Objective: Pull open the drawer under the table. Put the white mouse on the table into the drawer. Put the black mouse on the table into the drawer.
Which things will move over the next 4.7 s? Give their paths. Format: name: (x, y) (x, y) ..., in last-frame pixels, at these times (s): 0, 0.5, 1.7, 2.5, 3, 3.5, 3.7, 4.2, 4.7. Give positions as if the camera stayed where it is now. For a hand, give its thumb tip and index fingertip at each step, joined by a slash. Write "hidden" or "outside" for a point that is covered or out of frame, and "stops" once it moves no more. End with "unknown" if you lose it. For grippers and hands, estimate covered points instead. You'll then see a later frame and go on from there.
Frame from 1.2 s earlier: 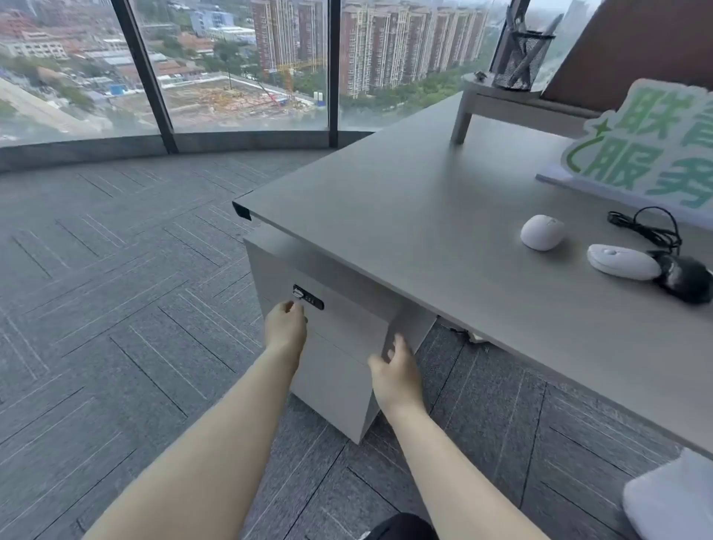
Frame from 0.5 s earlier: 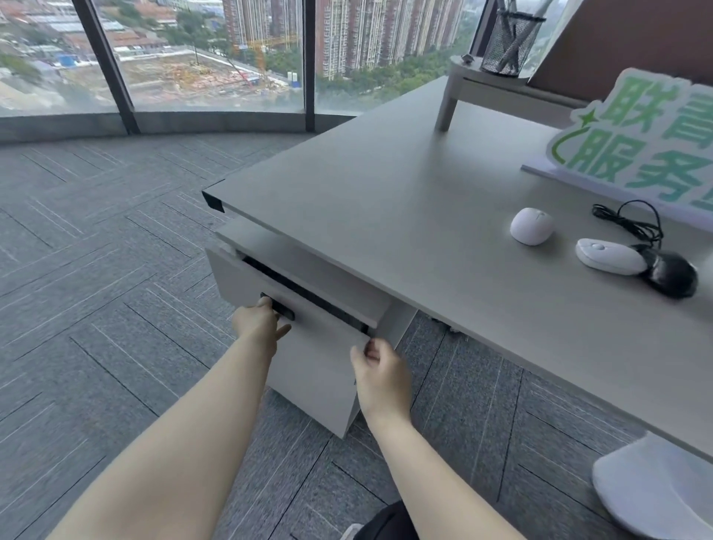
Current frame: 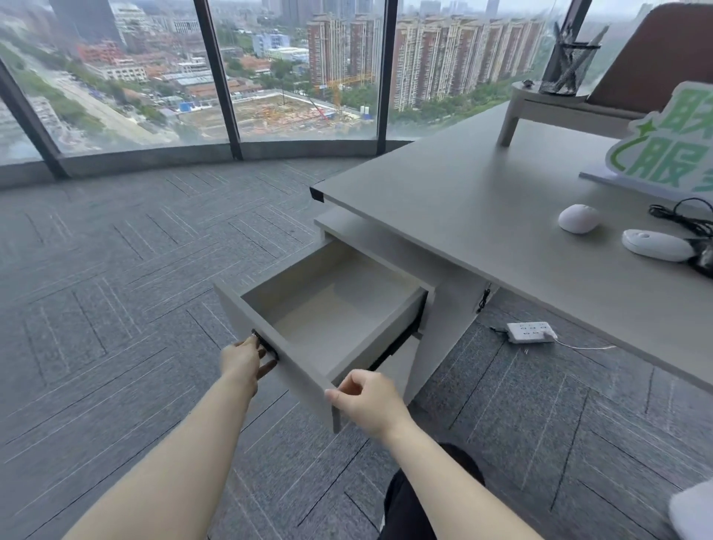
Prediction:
grey cabinet drawer: (317, 323) (300, 342) (318, 312) stops
round white mouse: (578, 219) (578, 219) (579, 219) (298, 296) (295, 339) stops
slim white mouse: (657, 246) (657, 246) (640, 240) (355, 269) (333, 323) (351, 314) (360, 309) stops
black wired mouse: (704, 256) (704, 256) (704, 256) (704, 256) (704, 256) (704, 256) (704, 256) outside (688, 185)
left hand: (259, 339)/(260, 342) (217, 366)/(213, 366) (598, 228)/(589, 213) (309, 296)/(289, 285) (312, 338)/(284, 328) (385, 231)/(384, 218) (515, 214)/(519, 203) outside outside/(682, 166)
right hand: (325, 391)/(341, 404) (294, 412)/(305, 430) (633, 248)/(641, 228) (346, 277)/(355, 266) (334, 331)/(340, 307) (436, 224)/(428, 216) (617, 210)/(606, 201) outside outside

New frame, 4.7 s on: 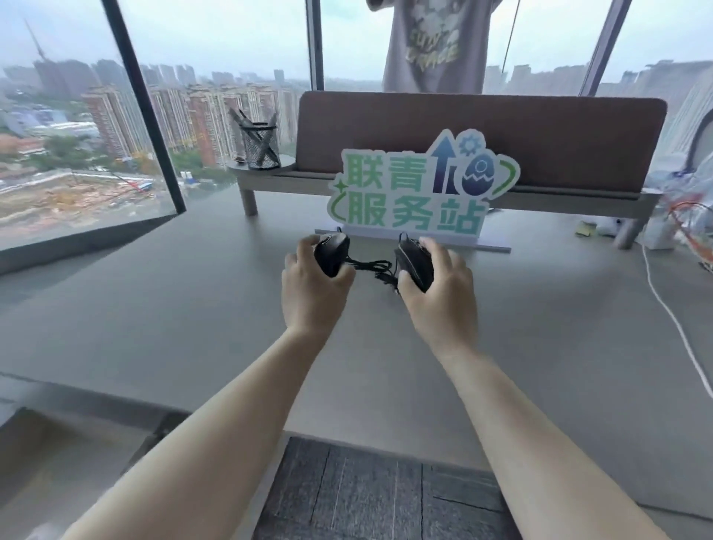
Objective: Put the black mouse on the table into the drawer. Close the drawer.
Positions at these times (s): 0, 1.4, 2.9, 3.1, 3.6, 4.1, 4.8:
grey cabinet drawer: (72, 473) (72, 473) outside outside (12, 486) (57, 453) (23, 454)
black wired mouse: (331, 255) outside outside outside hidden hidden hidden
black wired mouse with silver trim: (414, 264) (41, 485) outside outside hidden hidden hidden
left hand: (346, 265)/(320, 240) (29, 506)/outside outside outside (40, 494)/(11, 472) (99, 456)/(87, 427) (58, 528)/(79, 495)
right hand: (405, 273)/(420, 239) (82, 489)/(77, 470) outside outside (96, 506)/(175, 443) (144, 448)/(172, 444) (118, 456)/(101, 465)

